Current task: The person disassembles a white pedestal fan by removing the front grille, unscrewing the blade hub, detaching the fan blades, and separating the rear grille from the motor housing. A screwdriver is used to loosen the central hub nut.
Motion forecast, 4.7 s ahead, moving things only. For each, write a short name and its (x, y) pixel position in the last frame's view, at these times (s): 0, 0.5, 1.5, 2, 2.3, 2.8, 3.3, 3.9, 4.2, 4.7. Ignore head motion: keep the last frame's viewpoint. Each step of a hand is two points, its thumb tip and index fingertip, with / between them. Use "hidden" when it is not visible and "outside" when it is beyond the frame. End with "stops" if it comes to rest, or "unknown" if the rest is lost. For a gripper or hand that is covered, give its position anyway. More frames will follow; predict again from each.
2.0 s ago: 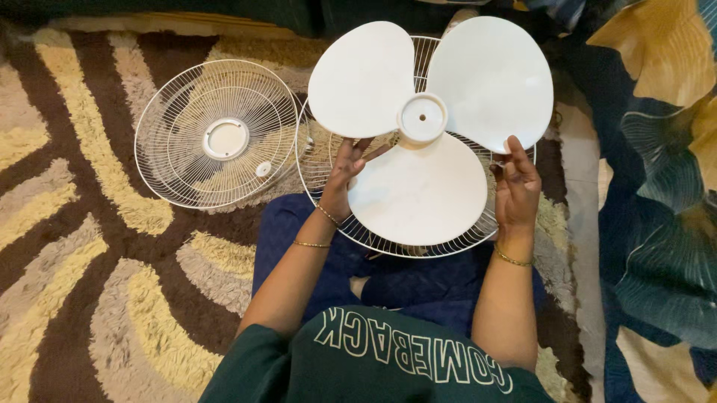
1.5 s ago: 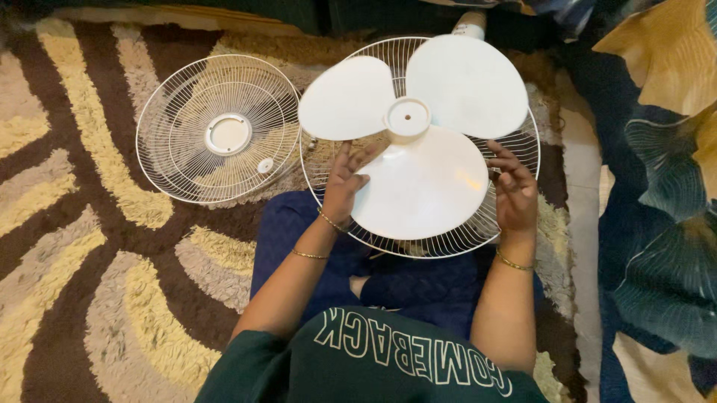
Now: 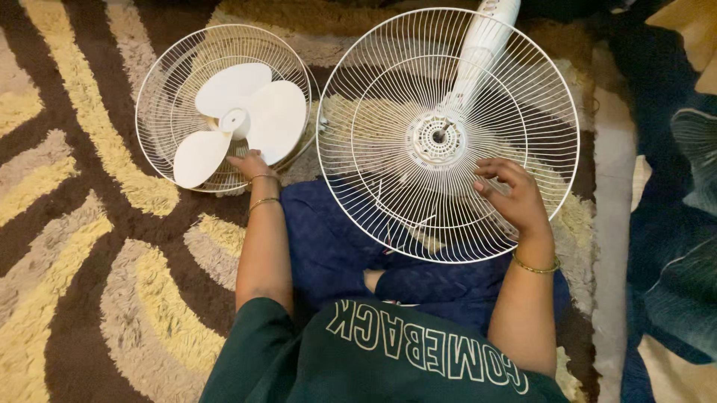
white rear wire grille with open hub: (445, 137) (444, 139) (449, 141) (448, 135) (450, 136) (450, 148) (449, 161) (454, 157) (452, 154) (444, 143)
round white plastic lock nut: (437, 139) (437, 139) (437, 144) (439, 145) (442, 146) (446, 150) (445, 165) (456, 151) (455, 150) (443, 142)
left hand: (255, 152)/(225, 155) (276, 145)/(255, 138) (406, 170)/(469, 133) (433, 173)/(464, 135) (442, 172)/(463, 135) (454, 174)/(459, 134) (438, 195)/(443, 162) (371, 176)/(371, 136) (365, 182)/(363, 136) (341, 181)/(344, 134)
right hand: (473, 186)/(477, 174) (471, 189)/(477, 177) (477, 185)/(481, 174) (472, 189)/(477, 174) (474, 190)/(478, 176) (483, 190)/(488, 180) (473, 174)/(489, 176) (444, 158)/(494, 150) (427, 141)/(483, 148) (422, 143)/(468, 127)

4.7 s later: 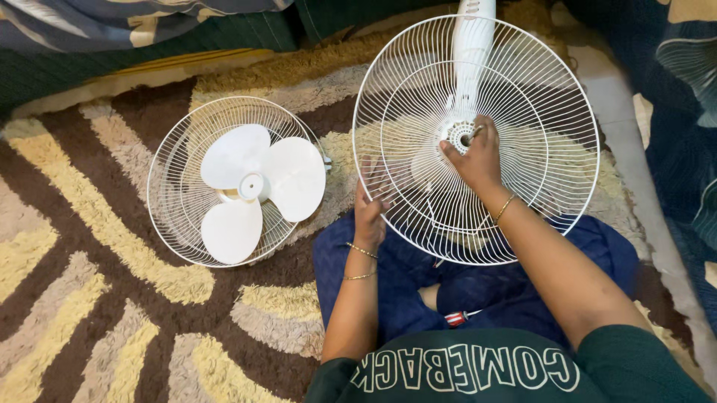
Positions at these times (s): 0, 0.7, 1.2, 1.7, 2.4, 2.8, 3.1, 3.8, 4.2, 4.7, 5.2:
white rear wire grille with open hub: (470, 140) (463, 134) (465, 135) (461, 139) (466, 132) (462, 136) (461, 139) (458, 136) (458, 135) (454, 133) (461, 133)
round white plastic lock nut: (462, 139) (450, 134) (450, 136) (444, 138) (448, 132) (446, 136) (445, 137) (444, 135) stops
left hand: (385, 204)/(371, 161) (375, 194)/(355, 155) (366, 187)/(354, 153) (359, 195)/(349, 152) (373, 197)/(354, 153) (369, 199)/(351, 154) (370, 197)/(351, 154) (364, 190)/(350, 149) (368, 190)/(350, 149) (362, 187)/(351, 146) (371, 192)/(357, 149)
right hand: (442, 145)/(480, 118) (428, 147)/(458, 116) (435, 158)/(448, 117) (426, 156)/(441, 116) (428, 147)/(454, 131) (431, 152)/(443, 115) (420, 152)/(465, 121) (434, 160)/(449, 111) (421, 149)/(463, 119) (443, 157)/(436, 113) (425, 150)/(461, 112)

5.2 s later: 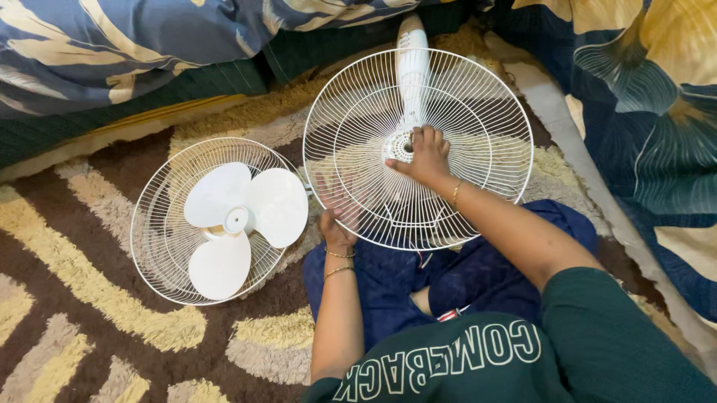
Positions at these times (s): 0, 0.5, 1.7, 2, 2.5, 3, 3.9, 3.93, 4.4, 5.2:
left hand: (340, 211)/(323, 173) (336, 209)/(320, 172) (321, 187)/(287, 168) (398, 170)/(391, 109) (399, 181)/(399, 128) (409, 180)/(399, 130) (433, 165)/(383, 137) (434, 165)/(384, 137) (424, 171)/(415, 120) (415, 175)/(421, 130)
right hand: (388, 168)/(415, 130) (396, 176)/(414, 118) (437, 168)/(443, 116) (457, 157)/(467, 109) (460, 159)/(458, 125) (459, 161)/(457, 130) (461, 168)/(460, 143) (461, 168)/(460, 143) (455, 167)/(455, 143) (457, 165)/(453, 145)

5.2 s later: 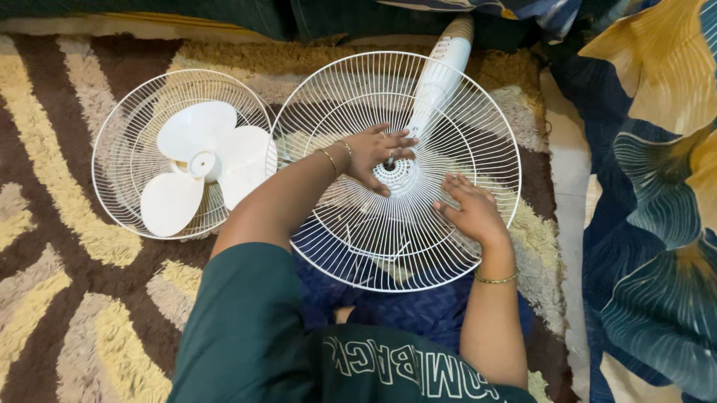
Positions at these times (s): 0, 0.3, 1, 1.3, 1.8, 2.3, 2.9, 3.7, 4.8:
white rear wire grille with open hub: (394, 169) (397, 167) (403, 159) (403, 163) (412, 163) (414, 148) (414, 153) (409, 151) (405, 152)
round white plastic lock nut: (392, 170) (395, 171) (402, 168) (400, 168) (408, 163) (417, 154) (414, 159) (406, 158) (402, 157)
left hand: (387, 198)/(415, 154) (401, 196)/(409, 148) (401, 196)/(418, 140) (394, 198)/(418, 149) (429, 183)/(399, 138) (431, 172)/(404, 120) (427, 169)/(399, 130) (420, 149)/(380, 119) (407, 141)/(376, 103)
right hand: (435, 205)/(443, 183) (438, 206)/(446, 182) (438, 209)/(451, 183) (440, 209)/(452, 183) (449, 201)/(454, 180) (543, 173)/(552, 165) (537, 166)/(527, 154) (568, 162)/(536, 151) (570, 166)/(540, 161)

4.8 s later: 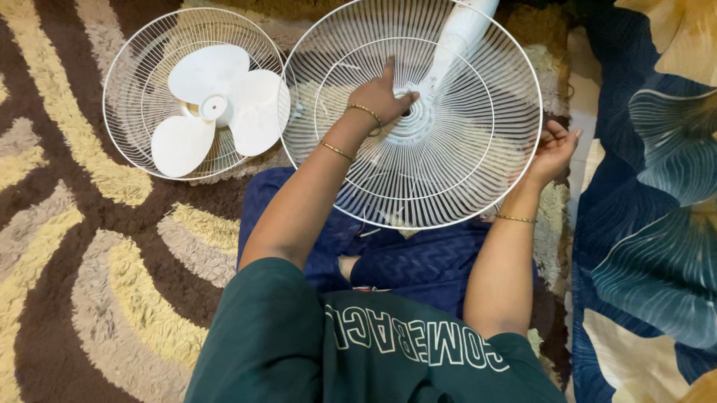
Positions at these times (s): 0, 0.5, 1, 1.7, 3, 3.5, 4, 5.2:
white rear wire grille with open hub: (411, 112) (412, 113) (411, 110) (416, 108) (420, 112) (426, 114) (421, 119) (417, 118)
round white plastic lock nut: (408, 114) (409, 115) (411, 112) (417, 106) (332, 94) (252, 120) (251, 118) (239, 124)
left hand: (414, 98)/(384, 56) (412, 99)/(377, 67) (416, 138)/(406, 58) (418, 133)/(416, 55) (354, 125)/(299, 56) (235, 135)/(255, 117) (252, 128)/(266, 119) (314, 114)/(357, 108)
right hand: (583, 132)/(552, 126) (582, 132)/(552, 123) (583, 131)/(550, 122) (582, 128)/(548, 121) (573, 142)/(540, 126) (530, 145)/(499, 125) (525, 147)/(494, 125) (509, 150)/(478, 123)

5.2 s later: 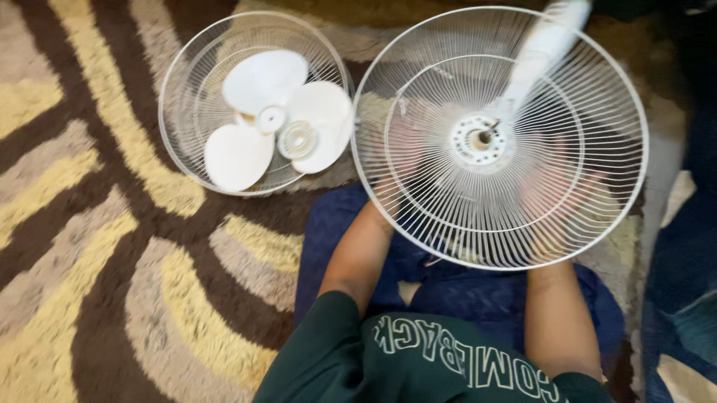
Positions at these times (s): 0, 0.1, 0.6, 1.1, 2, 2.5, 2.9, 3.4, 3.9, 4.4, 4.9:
white rear wire grille with open hub: (491, 139) (484, 146) (490, 143) (501, 145) (514, 150) (506, 158) (405, 111) (228, 129) (265, 94) (257, 109) (270, 109)
left hand: (376, 131)/(421, 125) (384, 129)/(428, 126) (391, 131)/(431, 133) (398, 131)/(434, 136) (416, 141)/(446, 149) (416, 139)/(443, 148) (354, 127)/(381, 128) (211, 157)/(228, 138) (215, 149)/(233, 111) (239, 162)/(242, 144) (252, 185)/(242, 179)
right hand: (601, 178)/(560, 145) (598, 181)/(558, 147) (614, 179)/(571, 142) (627, 178)/(584, 136) (633, 180)/(589, 132) (638, 180)/(590, 128) (620, 177)/(560, 131) (593, 175)/(528, 140) (593, 175)/(526, 140) (580, 168)/(520, 137) (533, 160)/(529, 157)

